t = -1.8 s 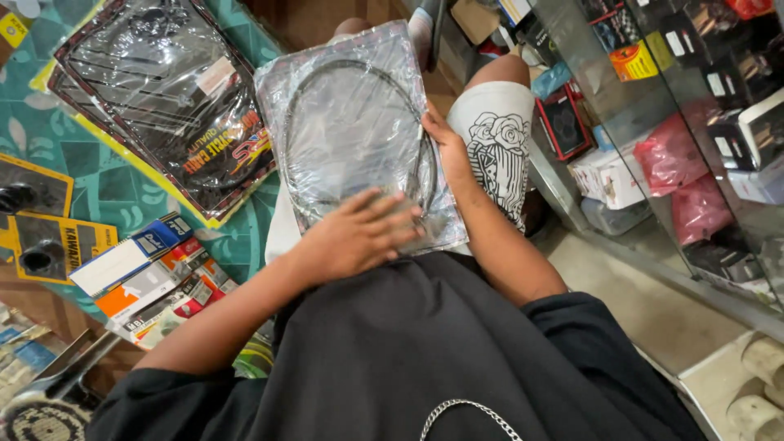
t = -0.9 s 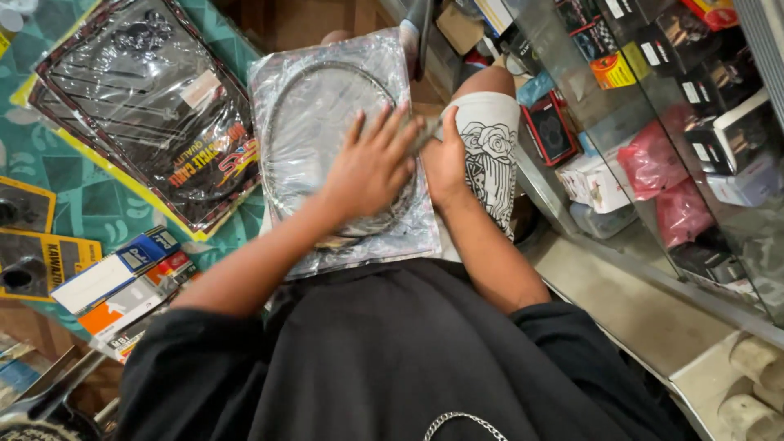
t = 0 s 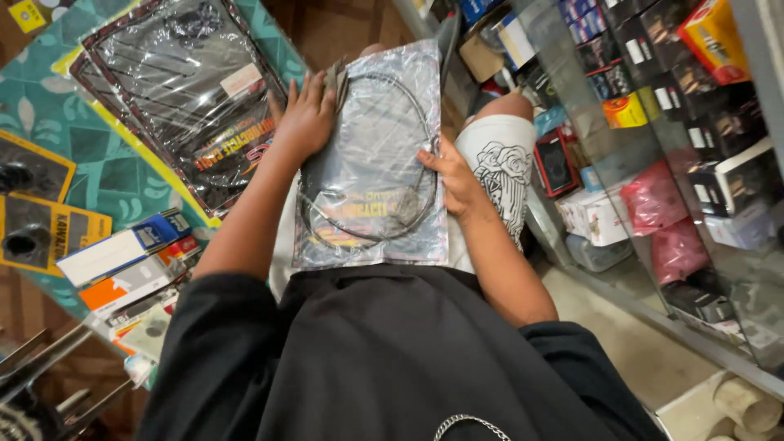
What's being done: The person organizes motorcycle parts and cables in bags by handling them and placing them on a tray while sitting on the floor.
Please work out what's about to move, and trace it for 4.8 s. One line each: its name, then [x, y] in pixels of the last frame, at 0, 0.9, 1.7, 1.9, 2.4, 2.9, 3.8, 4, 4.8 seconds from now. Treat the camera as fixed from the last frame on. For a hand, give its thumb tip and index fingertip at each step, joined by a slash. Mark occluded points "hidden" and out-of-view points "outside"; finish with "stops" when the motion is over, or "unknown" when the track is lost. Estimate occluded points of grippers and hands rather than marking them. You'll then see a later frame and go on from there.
black motorcycle cable packet: [371, 157] [374, 173] [416, 132] [600, 202] [376, 121] [381, 164] [387, 164] [387, 160] [384, 169]
grey wiping cloth: [331, 83] [386, 85] [278, 143] [355, 141] [344, 113] [334, 87] [364, 54] [336, 131] [373, 52]
left hand: [335, 95]/[324, 71] [396, 109]/[391, 66] [280, 162]/[286, 143] [341, 143]/[344, 119] [326, 93]/[331, 89] [345, 117]/[336, 77] [368, 89]/[366, 64] [339, 165]/[348, 133] [380, 82]/[370, 39]
right hand: [421, 153]/[413, 129] [420, 161]/[411, 134] [440, 161]/[429, 143] [461, 143]/[437, 128] [510, 120]/[456, 109] [427, 154]/[425, 130] [432, 150]/[432, 123] [436, 141]/[435, 120] [436, 138]/[425, 124]

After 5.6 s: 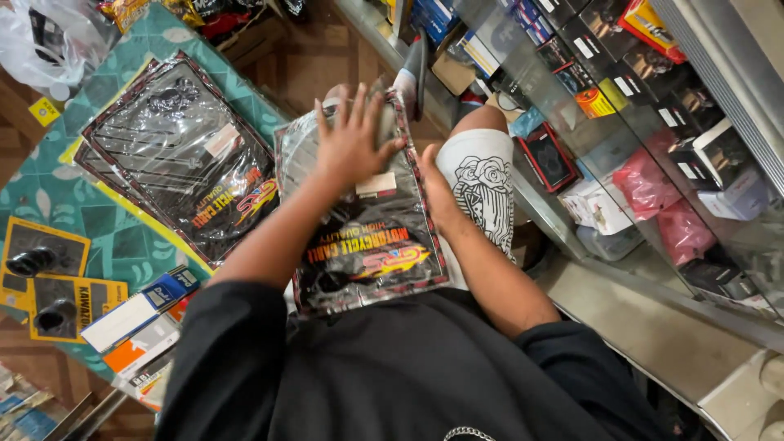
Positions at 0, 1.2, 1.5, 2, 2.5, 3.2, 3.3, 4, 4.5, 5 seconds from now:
black motorcycle cable packet: [361, 202] [475, 137] outside outside outside hidden hidden hidden hidden hidden
black motorcycle cable packet: [184, 157] [184, 157] [184, 157] [184, 157] [184, 157] [200, 145] [214, 157] [326, 190] [307, 169] [317, 167]
grey wiping cloth: [377, 113] [329, 204] outside outside outside [199, 204] [202, 212] [212, 176] [336, 196] [321, 164]
left hand: [405, 145]/[386, 97] [363, 223]/[358, 169] outside outside outside [229, 202]/[175, 201] [227, 206]/[182, 208] [234, 187]/[211, 165] [356, 221]/[336, 175] [376, 207]/[359, 157]
right hand: [432, 145]/[393, 147] [551, 162]/[567, 126] outside outside outside [294, 149]/[296, 122] [297, 155]/[301, 120] [395, 163]/[373, 149] [400, 148]/[383, 129] [406, 142]/[384, 125]

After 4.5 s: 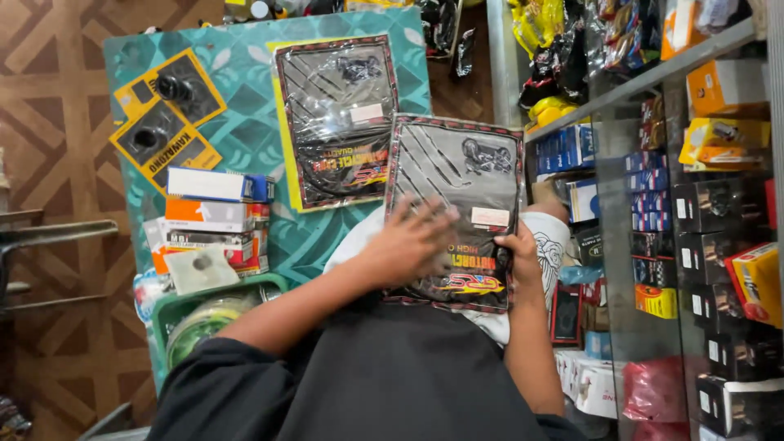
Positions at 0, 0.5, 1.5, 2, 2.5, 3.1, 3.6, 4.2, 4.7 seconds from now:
black motorcycle cable packet: [453, 211] [472, 213] [495, 224] [504, 242] [502, 238] [506, 216] [496, 221] [506, 217] [528, 220]
grey wiping cloth: [441, 239] [447, 208] [457, 151] [523, 157] [509, 153] [480, 144] [456, 137] [464, 169] [472, 200]
left hand: [441, 268]/[453, 225] [467, 270]/[479, 226] [475, 160]/[454, 123] [534, 171]/[524, 157] [517, 152]/[506, 144] [443, 307]/[470, 280] [462, 145]/[457, 122] [434, 305]/[455, 280] [477, 210]/[486, 178]
right hand: [502, 238]/[497, 214] [513, 238]/[502, 213] [498, 230]/[496, 212] [500, 233]/[501, 214] [495, 233]/[497, 210] [525, 217]/[510, 215] [520, 219]/[509, 215] [521, 221]/[508, 218] [523, 217]/[513, 211]

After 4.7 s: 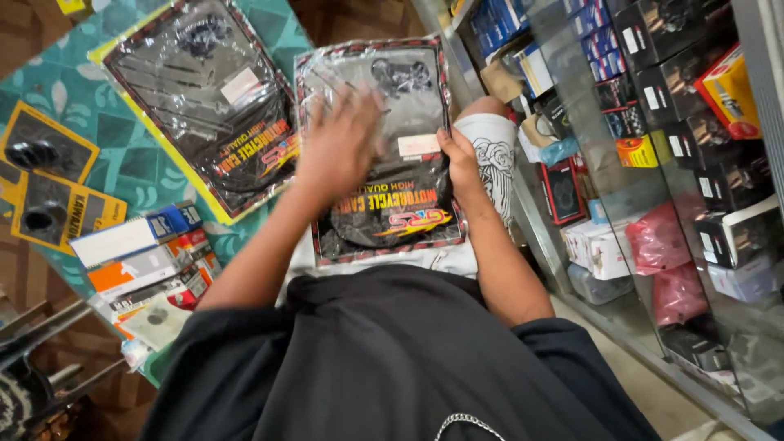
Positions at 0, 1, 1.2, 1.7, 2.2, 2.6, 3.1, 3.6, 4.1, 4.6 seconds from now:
black motorcycle cable packet: [380, 149] [378, 159] [379, 163] [379, 159] [389, 168] [639, 201] [430, 127] [397, 156] stops
grey wiping cloth: [371, 137] hidden hidden [429, 185] [320, 99] [331, 127] [322, 100] [278, 115] [312, 102] [293, 60]
left hand: [379, 146]/[377, 107] [432, 140]/[449, 105] [432, 107]/[434, 77] [438, 241]/[454, 209] [346, 131]/[335, 101] [341, 129]/[343, 104] [351, 108]/[344, 77] [255, 107]/[287, 73] [286, 91]/[310, 81] [298, 77]/[300, 58]
right hand: [441, 131]/[431, 128] [442, 137]/[430, 124] [445, 140]/[434, 126] [464, 123]/[432, 130] [444, 148]/[433, 130] [504, 161]/[488, 153] [519, 128]/[464, 115] [446, 155]/[439, 135] stops

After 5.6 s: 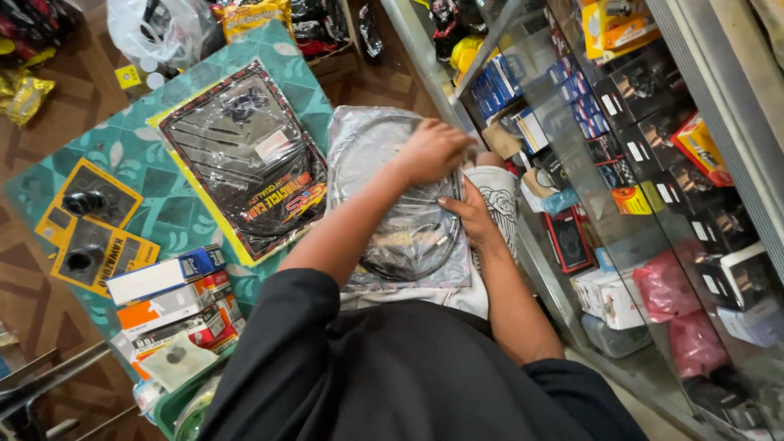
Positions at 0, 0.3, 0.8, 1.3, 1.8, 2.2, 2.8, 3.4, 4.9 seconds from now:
black motorcycle cable packet: [398, 198] [400, 201] [395, 197] [403, 199] [399, 189] [395, 191] [393, 198] [391, 215] [387, 215]
grey wiping cloth: [456, 157] [385, 110] [378, 274] [367, 131] [411, 270] [421, 200] [461, 261] [428, 112] [445, 151]
left hand: [461, 148]/[469, 137] [386, 127]/[388, 111] [366, 297]/[376, 283] [371, 137]/[364, 107] [379, 292]/[402, 258] [413, 223]/[432, 191] [440, 280]/[468, 246] [435, 126]/[428, 101] [447, 155]/[441, 139]
right hand: [440, 200]/[440, 172] [442, 198]/[440, 170] [441, 198]/[434, 175] [441, 197]/[436, 175] [444, 195]/[436, 174] [446, 195]/[436, 176] [476, 172]/[436, 170] [477, 168]/[431, 157] [438, 212]/[432, 168]

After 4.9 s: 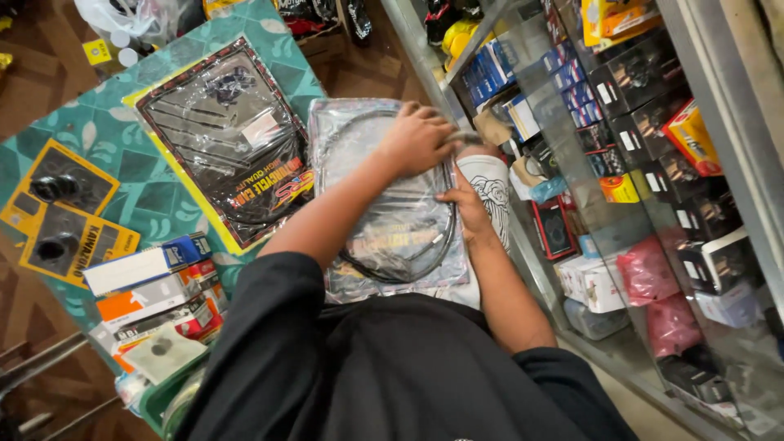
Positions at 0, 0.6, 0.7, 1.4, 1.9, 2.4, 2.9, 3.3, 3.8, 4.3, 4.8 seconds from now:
black motorcycle cable packet: [390, 198] [395, 195] [394, 193] [396, 198] [394, 190] [385, 204] [406, 178] [493, 220] [394, 179] [379, 186] [522, 81]
grey wiping cloth: [453, 135] [348, 156] [357, 197] [388, 107] [417, 125] [446, 143] [343, 164] [387, 164] [313, 116] [389, 133] [507, 160]
left hand: [456, 139]/[449, 122] [349, 182]/[346, 154] [350, 224]/[354, 191] [394, 123]/[382, 88] [435, 269]/[455, 238] [452, 169]/[447, 137] [329, 194]/[328, 163] [411, 178]/[408, 158] [337, 142]/[314, 108] [438, 196]/[449, 152] [496, 180]/[513, 130]
right hand: [442, 198]/[438, 152] [444, 195]/[442, 147] [445, 194]/[442, 147] [445, 197]/[439, 151] [458, 167]/[442, 153] [477, 165]/[436, 160] [466, 185]/[458, 162] [479, 170]/[451, 162] [441, 184]/[436, 162] [453, 179]/[437, 173] [568, 151]/[581, 120]

